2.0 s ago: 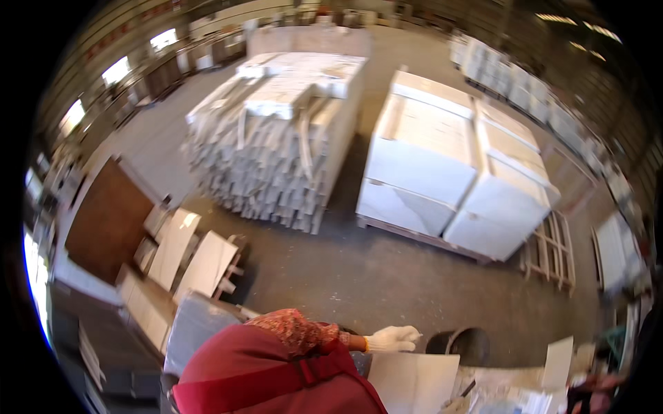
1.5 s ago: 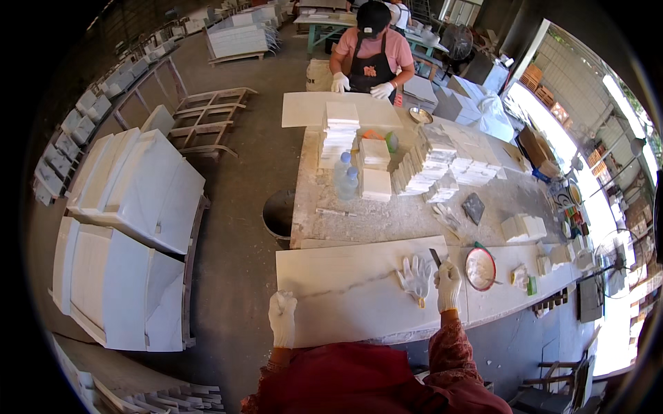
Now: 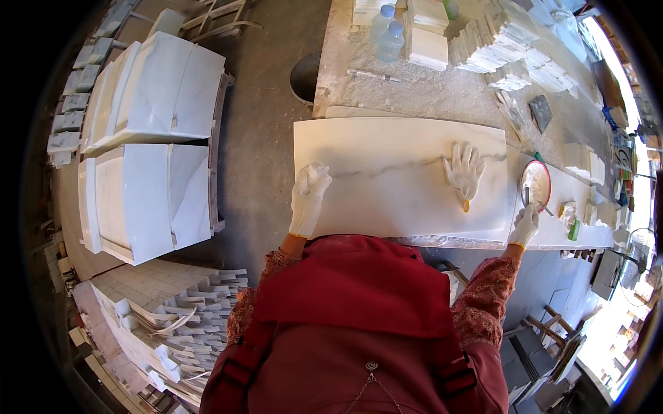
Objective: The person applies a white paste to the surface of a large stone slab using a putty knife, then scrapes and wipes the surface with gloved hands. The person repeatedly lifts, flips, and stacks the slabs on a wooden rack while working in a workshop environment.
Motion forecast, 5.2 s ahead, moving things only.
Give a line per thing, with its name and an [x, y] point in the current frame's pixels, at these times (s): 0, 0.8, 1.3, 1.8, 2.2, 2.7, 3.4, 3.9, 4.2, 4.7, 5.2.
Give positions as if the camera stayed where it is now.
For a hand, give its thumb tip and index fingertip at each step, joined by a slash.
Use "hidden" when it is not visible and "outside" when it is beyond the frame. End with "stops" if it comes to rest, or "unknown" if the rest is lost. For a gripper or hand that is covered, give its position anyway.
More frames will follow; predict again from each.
flat metal putty blade: [526, 197] [391, 153] [368, 202] [367, 219] [391, 198] [387, 158] [378, 150] [385, 147] [380, 198] [385, 190] [384, 190]
small white glue bottle with nozzle: [313, 172] hidden hidden hidden [370, 170] [358, 163] [338, 154] [359, 147] [366, 145] stops
left hand: [326, 175]/[318, 167] [324, 172]/[322, 162] [321, 169]/[317, 154] [343, 169]/[343, 154] [363, 183]/[362, 172] [342, 216]/[346, 202] [338, 169]/[337, 149] [355, 155]/[360, 141] [357, 154]/[365, 142] [357, 154]/[367, 143] [360, 152]/[370, 146]
right hand: [532, 204]/[526, 206] [402, 162]/[400, 158] [380, 208]/[378, 204] [378, 228]/[377, 223] [401, 209]/[399, 205] [397, 167]/[397, 164] [390, 156]/[394, 158] [399, 152]/[400, 158] [395, 203]/[395, 204] [399, 198]/[398, 199] [399, 197]/[398, 198]

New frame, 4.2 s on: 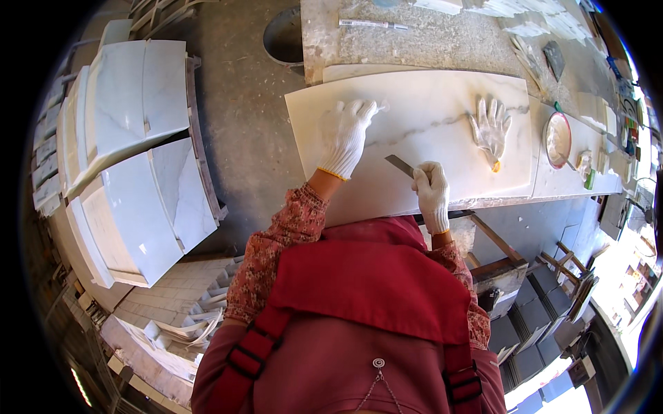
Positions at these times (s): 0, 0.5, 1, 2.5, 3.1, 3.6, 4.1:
flat metal putty blade: [400, 166] [403, 156] [403, 156] [383, 89] [382, 104] [379, 107] [305, 105]
small white glue bottle with nozzle: [376, 109] [378, 109] [377, 109] [297, 164] [297, 162] [297, 162] [216, 184]
left hand: [366, 121]/[374, 105] [366, 120]/[377, 106] [370, 118]/[380, 109] [310, 156]/[294, 154] [309, 155]/[294, 152] [310, 156]/[295, 152] [229, 173]/[222, 174]
right hand: [418, 170]/[418, 171] [421, 163]/[420, 164] [420, 163]/[419, 163] [399, 108]/[393, 87] [400, 123]/[391, 104] [397, 126]/[388, 105] [316, 127]/[311, 116]

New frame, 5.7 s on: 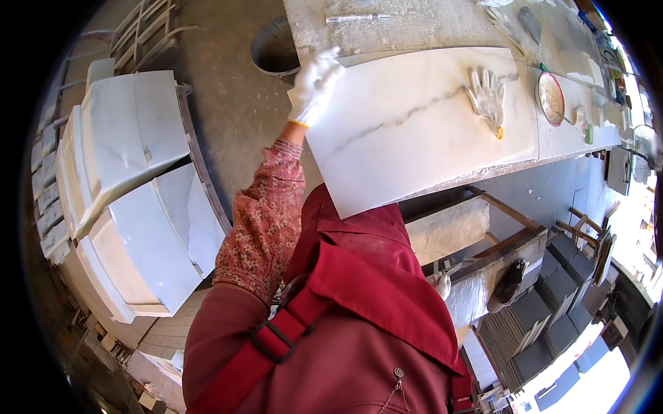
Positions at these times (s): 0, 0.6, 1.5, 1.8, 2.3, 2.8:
flat metal putty blade: hidden [439, 250] [546, 149] [546, 117] [552, 122] [552, 122]
small white glue bottle with nozzle: [324, 64] [261, 100] [311, 106] [445, 52] [553, 93] [547, 78]
left hand: [341, 68]/[337, 56] [274, 104]/[269, 90] [323, 106]/[313, 90] [452, 63]/[443, 50] [554, 94]/[549, 92] [522, 70]/[514, 44]
right hand: [446, 274]/[443, 273] [435, 254]/[432, 253] [547, 163]/[547, 158] [550, 124]/[547, 122] [513, 172]/[517, 166] [489, 150]/[509, 131]

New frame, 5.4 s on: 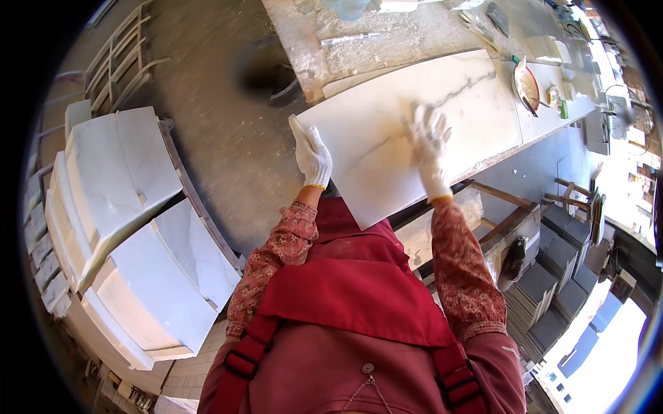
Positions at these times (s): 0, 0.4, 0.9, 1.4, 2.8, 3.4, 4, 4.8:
spare white work glove with yellow cuff: [425, 132] [346, 138] [341, 162] [386, 145] [375, 222] [484, 215] [472, 223] [497, 164]
left hand: [315, 126]/[291, 115] [312, 128]/[294, 117] [293, 127]/[275, 121] [291, 149]/[272, 143] [368, 119]/[363, 90] [489, 175]/[496, 161] [472, 113]/[468, 90] [392, 139]/[381, 113]
right hand: [427, 142]/[417, 117] [350, 145]/[334, 123] [342, 174]/[330, 146] [385, 161]/[380, 134] [390, 232]/[384, 226] [493, 228]/[484, 227] [486, 232]/[477, 230] [503, 163]/[492, 163]

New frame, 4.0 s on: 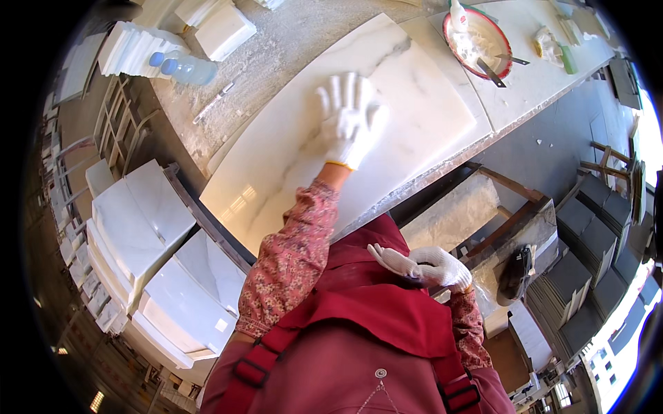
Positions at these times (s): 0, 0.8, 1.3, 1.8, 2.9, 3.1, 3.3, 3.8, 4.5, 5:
flat metal putty blade: [491, 72] [491, 72] [491, 72] [491, 72] [491, 72] [491, 72] [484, 62] [484, 66] [468, 59] [473, 66]
spare white work glove with yellow cuff: [396, 263] [400, 195] [390, 29] [381, 33] stops
small white glue bottle with nozzle: [458, 17] [458, 17] [458, 17] [449, 14] [342, 109] [325, 128] [304, 153] stops
left hand: [385, 113]/[370, 84] [288, 183]/[269, 161] [285, 181]/[268, 160] [284, 182]/[264, 165] [334, 137]/[323, 122] [321, 151]/[308, 140] stops
right hand: [414, 275]/[409, 269] [412, 190]/[404, 189] [406, 22]/[416, 28] [454, 23]/[454, 12] [441, 85]/[447, 83] [492, 59]/[494, 67] [497, 67]/[501, 65] [492, 67]/[492, 73] [481, 64]/[481, 64] [488, 74]/[481, 77]

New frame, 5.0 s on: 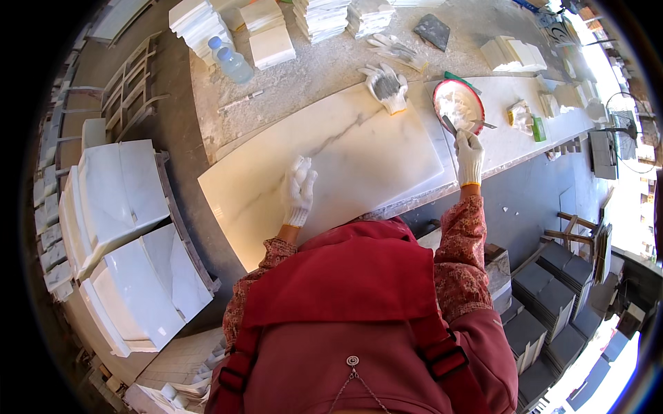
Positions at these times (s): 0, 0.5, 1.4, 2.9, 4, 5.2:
flat metal putty blade: [450, 125] [383, 201] [390, 184] [423, 199] hidden [418, 189]
small white glue bottle with nozzle: [298, 168] [282, 167] [306, 199] [354, 173] [355, 172] [362, 175]
left hand: [312, 173]/[303, 160] [296, 165]/[289, 156] [312, 205]/[316, 191] [361, 182]/[363, 178] [363, 179]/[363, 177] [357, 181]/[360, 169]
right hand: [460, 133]/[455, 135] [396, 205]/[394, 202] [402, 191]/[403, 187] [433, 209]/[431, 211] unknown

